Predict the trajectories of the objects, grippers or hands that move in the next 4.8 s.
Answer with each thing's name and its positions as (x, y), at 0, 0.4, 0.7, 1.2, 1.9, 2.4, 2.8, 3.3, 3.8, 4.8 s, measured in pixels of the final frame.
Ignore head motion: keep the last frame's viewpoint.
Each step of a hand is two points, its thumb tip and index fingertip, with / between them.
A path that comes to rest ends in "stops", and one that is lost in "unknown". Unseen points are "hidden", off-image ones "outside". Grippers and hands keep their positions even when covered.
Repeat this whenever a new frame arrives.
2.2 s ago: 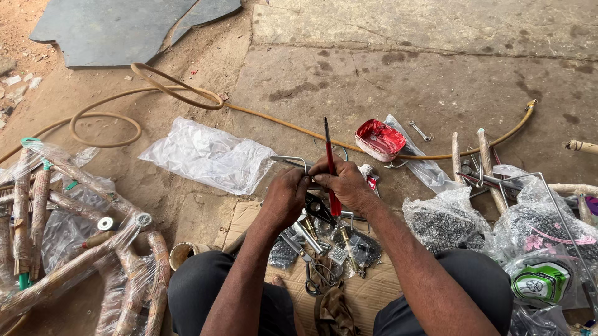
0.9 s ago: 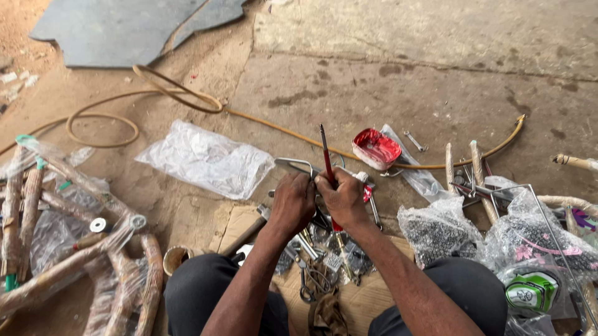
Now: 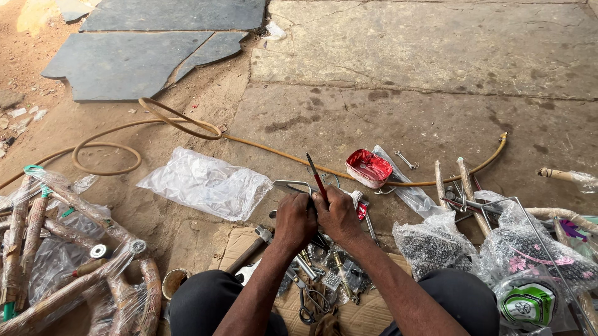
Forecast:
red-handled screwdriver: (321, 189) (326, 191) (323, 196) (331, 195) (329, 198) (331, 193) (327, 192) (336, 196) (323, 194) (321, 192)

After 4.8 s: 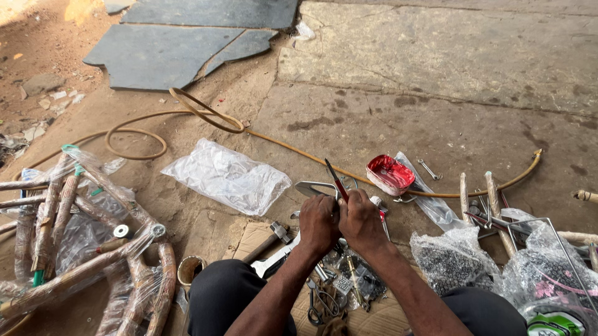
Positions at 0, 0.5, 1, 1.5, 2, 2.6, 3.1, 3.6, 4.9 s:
red-handled screwdriver: (343, 193) (373, 202) (409, 226) (417, 247) (421, 241) (421, 239) (416, 239) (409, 233) (411, 230)
gray floral bicycle chain guard: (325, 196) (329, 196) (338, 189) (343, 191) (342, 190) (344, 191) (341, 189) (335, 189) (336, 186)
left hand: (339, 207)/(334, 213) (352, 209)/(333, 213) (359, 202)/(344, 206) (358, 207)/(351, 209) (355, 209)/(350, 210) (359, 205)/(353, 211) (354, 204)/(350, 209) (346, 204)/(343, 207) (344, 200)/(343, 205)
right hand: (341, 202)/(346, 199) (358, 195)/(356, 199) (412, 270)/(424, 233) (434, 283)/(431, 249) (460, 269)/(431, 248) (449, 268)/(441, 242) (425, 260)/(429, 253) (431, 265)/(425, 235) (426, 254)/(419, 230)

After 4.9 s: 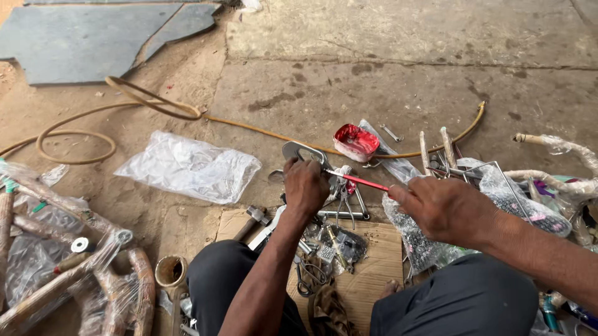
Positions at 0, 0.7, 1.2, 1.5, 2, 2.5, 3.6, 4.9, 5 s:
red-handled screwdriver: (387, 189) (388, 186) (385, 183) (388, 183) (386, 187) (383, 188) (403, 154) (373, 138) (363, 143)
gray floral bicycle chain guard: (308, 159) (314, 160) (309, 157) (311, 158) (311, 159) (311, 159) (292, 165) (329, 120) (311, 127)
left hand: (319, 171)/(318, 177) (323, 174)/(320, 180) (327, 171)/(319, 173) (326, 173)/(321, 174) (324, 172)/(320, 174) (322, 173)/(318, 177) (304, 156)/(291, 168) (320, 199)/(315, 170) (340, 181)/(326, 149)
right hand: (403, 208)/(394, 187) (404, 199)/(407, 185) (399, 192)/(409, 185) (403, 186)/(413, 167) (404, 200)/(397, 186) (398, 203)/(393, 184) (403, 179)/(399, 149) (347, 159)/(355, 154) (341, 165)/(351, 161)

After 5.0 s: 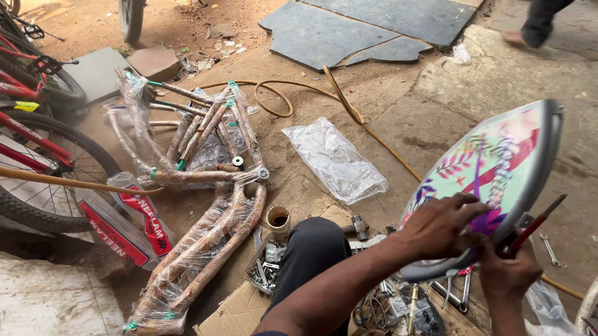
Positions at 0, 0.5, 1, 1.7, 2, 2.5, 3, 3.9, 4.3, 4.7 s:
red-handled screwdriver: (529, 231) (484, 226) (434, 246) (460, 241) (467, 235) (495, 252) (492, 256) (462, 244) (520, 317) outside
gray floral bicycle chain guard: (481, 182) (443, 185) (402, 245) (435, 202) (439, 201) (446, 225) (453, 209) (455, 207) (465, 175) (494, 204)
left hand: (486, 244)/(490, 208) (472, 221)/(478, 196) (428, 235)/(418, 227) (451, 238)/(449, 215) (463, 250)/(453, 224) (470, 244)/(469, 234) (468, 249)/(477, 220) (461, 231)/(452, 236) (471, 193)/(470, 204) (485, 202)/(488, 215)
right hand: (486, 235)/(499, 239) (445, 240)/(466, 237) (422, 259)/(434, 243) (439, 240)/(456, 235) (448, 238)/(465, 232) (474, 239)/(486, 244) (487, 245)/(496, 238) (470, 243)/(485, 237) (505, 302)/(507, 295) outside/(451, 329)

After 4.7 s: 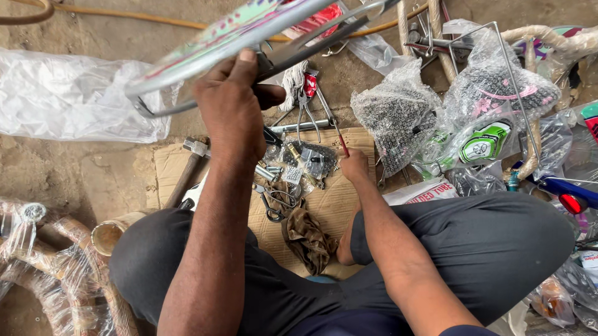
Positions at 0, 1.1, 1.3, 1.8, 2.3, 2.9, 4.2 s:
red-handled screwdriver: (345, 149) (334, 156) (341, 153) (361, 140) (344, 157) (315, 131) (345, 111)
gray floral bicycle chain guard: (254, 39) (248, 52) (249, 56) (259, 38) (228, 60) (242, 46) (289, 43)
left hand: (243, 49)/(262, 60) (244, 53)/(264, 62) (245, 57)/(265, 64) (254, 52)/(275, 54) (217, 66)/(242, 70) (198, 80)/(226, 82) (298, 99)/(298, 100)
right hand: (342, 157)/(336, 149) (333, 158)/(339, 154) (336, 156)/(338, 157) (348, 134)/(348, 135) (332, 150)/(334, 147) (310, 137)/(313, 136) (320, 97)/(313, 89)

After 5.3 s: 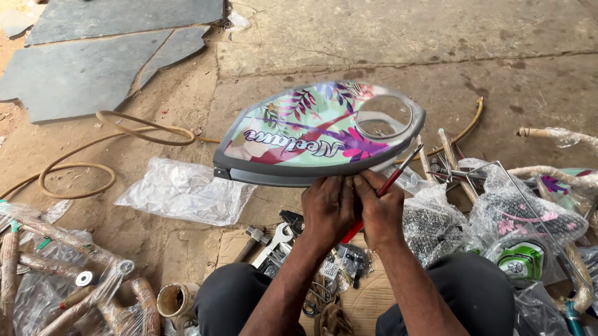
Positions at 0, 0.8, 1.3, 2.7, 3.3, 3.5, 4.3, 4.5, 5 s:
red-handled screwdriver: (383, 191) (376, 255) (352, 236) (372, 231) (356, 228) (353, 230) (365, 231) stops
gray floral bicycle chain guard: (318, 133) (283, 207) (289, 216) (329, 156) (328, 218) (332, 222) (337, 211) stops
left hand: (347, 181)/(348, 176) (288, 201)/(294, 203) (287, 212)/(290, 215) (308, 179)/(316, 179) (313, 221)/(319, 223) (319, 226)/(325, 228) (340, 223)/(340, 224) stops
right hand: (356, 181)/(349, 171) (365, 246)/(369, 247) (348, 238)/(349, 237) (362, 216)/(365, 216) (340, 218)/(341, 215) (336, 226)/(335, 223) (348, 226)/(346, 221) stops

